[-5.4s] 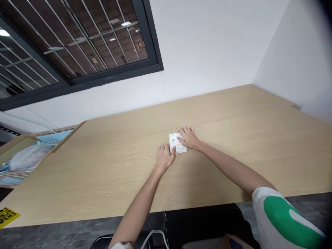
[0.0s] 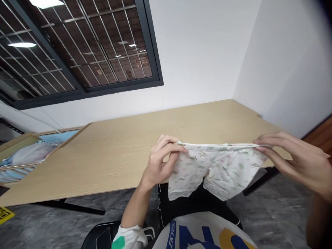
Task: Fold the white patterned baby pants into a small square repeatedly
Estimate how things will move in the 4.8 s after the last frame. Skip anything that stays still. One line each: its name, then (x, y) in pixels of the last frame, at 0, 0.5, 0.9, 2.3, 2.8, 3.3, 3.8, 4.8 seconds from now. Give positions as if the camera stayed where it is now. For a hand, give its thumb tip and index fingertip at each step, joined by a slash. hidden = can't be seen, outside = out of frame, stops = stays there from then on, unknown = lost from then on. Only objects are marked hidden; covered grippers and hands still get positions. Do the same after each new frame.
white patterned baby pants: (214, 165) (185, 148) (182, 147) (175, 138) (169, 143) (167, 148) (166, 145) (166, 145)
left hand: (178, 150)/(188, 152) (157, 136)/(162, 134) (166, 138)/(166, 133) (203, 155)/(199, 159) (181, 149)/(181, 158) (159, 161)/(157, 170) (167, 164)/(167, 158) (173, 172)/(171, 160)

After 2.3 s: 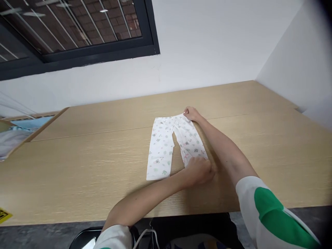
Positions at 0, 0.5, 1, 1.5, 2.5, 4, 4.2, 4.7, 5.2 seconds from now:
white patterned baby pants: (174, 135) (165, 146) (163, 150) (161, 150) (161, 150) (161, 150) (165, 157) (169, 170) (169, 150)
left hand: (213, 170)/(207, 173) (183, 168)/(181, 182) (150, 177)/(146, 191) (161, 186)/(161, 175) (169, 193)/(167, 176) (169, 200)/(170, 183) (173, 214)/(174, 197) (159, 213)/(161, 210) (173, 178)/(170, 166)
right hand: (185, 114)/(184, 113) (169, 109)/(170, 105) (156, 118)/(155, 114) (142, 137)/(141, 134) (154, 157)/(146, 150) (162, 160)/(158, 156) (178, 209)/(171, 193) (185, 201)/(181, 205) (169, 134)/(167, 134)

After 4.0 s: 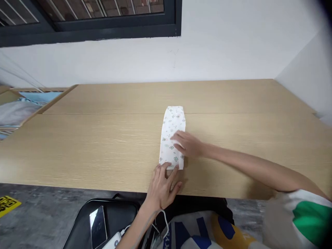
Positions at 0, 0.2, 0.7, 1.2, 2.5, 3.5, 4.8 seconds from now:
white patterned baby pants: (172, 137) (176, 143) (183, 154) (179, 138) (179, 138) (178, 129) (176, 126)
left hand: (178, 181)/(180, 166) (181, 193)/(184, 179) (173, 189)/(177, 186) (183, 163)/(182, 151) (185, 166)/(182, 151) (174, 139)/(171, 135) (167, 131)/(170, 122)
right hand: (174, 145)/(169, 141) (187, 189)/(180, 175) (198, 182)/(193, 185) (181, 122)/(178, 122) (171, 126)/(167, 117) (187, 130)/(186, 130) (179, 129)/(178, 118)

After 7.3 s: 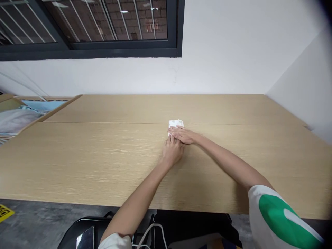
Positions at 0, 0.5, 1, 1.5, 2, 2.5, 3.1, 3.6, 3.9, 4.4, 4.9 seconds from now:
white patterned baby pants: (176, 127) (176, 127) (180, 131) (242, 178) outside hidden hidden hidden (211, 170) (188, 141) (186, 136)
left hand: (183, 145)/(179, 138) (181, 142)/(177, 133) (177, 137)/(177, 134) (225, 178)/(226, 170) unknown
right hand: (172, 135)/(166, 132) (178, 121)/(176, 116) (182, 127)/(182, 123) (243, 166)/(244, 166) outside outside unknown

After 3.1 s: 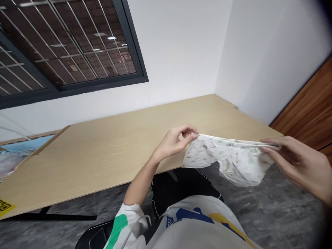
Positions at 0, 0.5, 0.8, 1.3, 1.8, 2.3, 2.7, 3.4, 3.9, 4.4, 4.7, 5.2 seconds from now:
white patterned baby pants: (231, 157) (176, 139) (167, 137) (163, 134) (162, 131) (162, 131) (161, 128) (149, 135) (146, 131) stops
left hand: (197, 137)/(198, 136) (148, 131)/(155, 134) (143, 130)/(148, 132) (150, 128)/(149, 129) (152, 127)/(150, 125) (182, 139)/(178, 143) (186, 146)/(184, 150) (149, 154)/(148, 163) (150, 160)/(149, 157) (157, 167)/(155, 158) stops
right hand: (263, 152)/(261, 145) (202, 126)/(195, 127) (180, 124)/(175, 125) (171, 122)/(168, 124) (170, 119)/(167, 120) (169, 118)/(169, 118) (169, 119)/(168, 118) (151, 121)/(149, 119) (138, 136)/(135, 132) (145, 156)/(138, 152) (146, 138)/(143, 133) (147, 131)/(145, 126)

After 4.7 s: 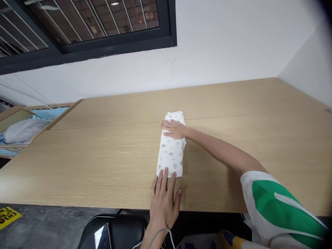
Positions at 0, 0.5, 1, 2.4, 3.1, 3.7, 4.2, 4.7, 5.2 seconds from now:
white patterned baby pants: (172, 145) (172, 145) (192, 151) (190, 145) (186, 121) (186, 127) (186, 127) (186, 128) (192, 143)
left hand: (176, 189)/(175, 172) (176, 189)/(176, 174) (191, 199)/(195, 183) (194, 174)/(191, 158) (193, 147)/(186, 137) (194, 150)/(188, 136) (187, 145)/(184, 136) (179, 140)/(182, 140) (188, 163)/(188, 157)
right hand: (163, 135)/(160, 126) (166, 124)/(164, 115) (178, 130)/(172, 120) (186, 129)/(182, 130) (176, 131)/(170, 124) (178, 128)/(173, 121) (182, 120)/(178, 113) (196, 144)/(189, 134) (203, 150)/(198, 150)

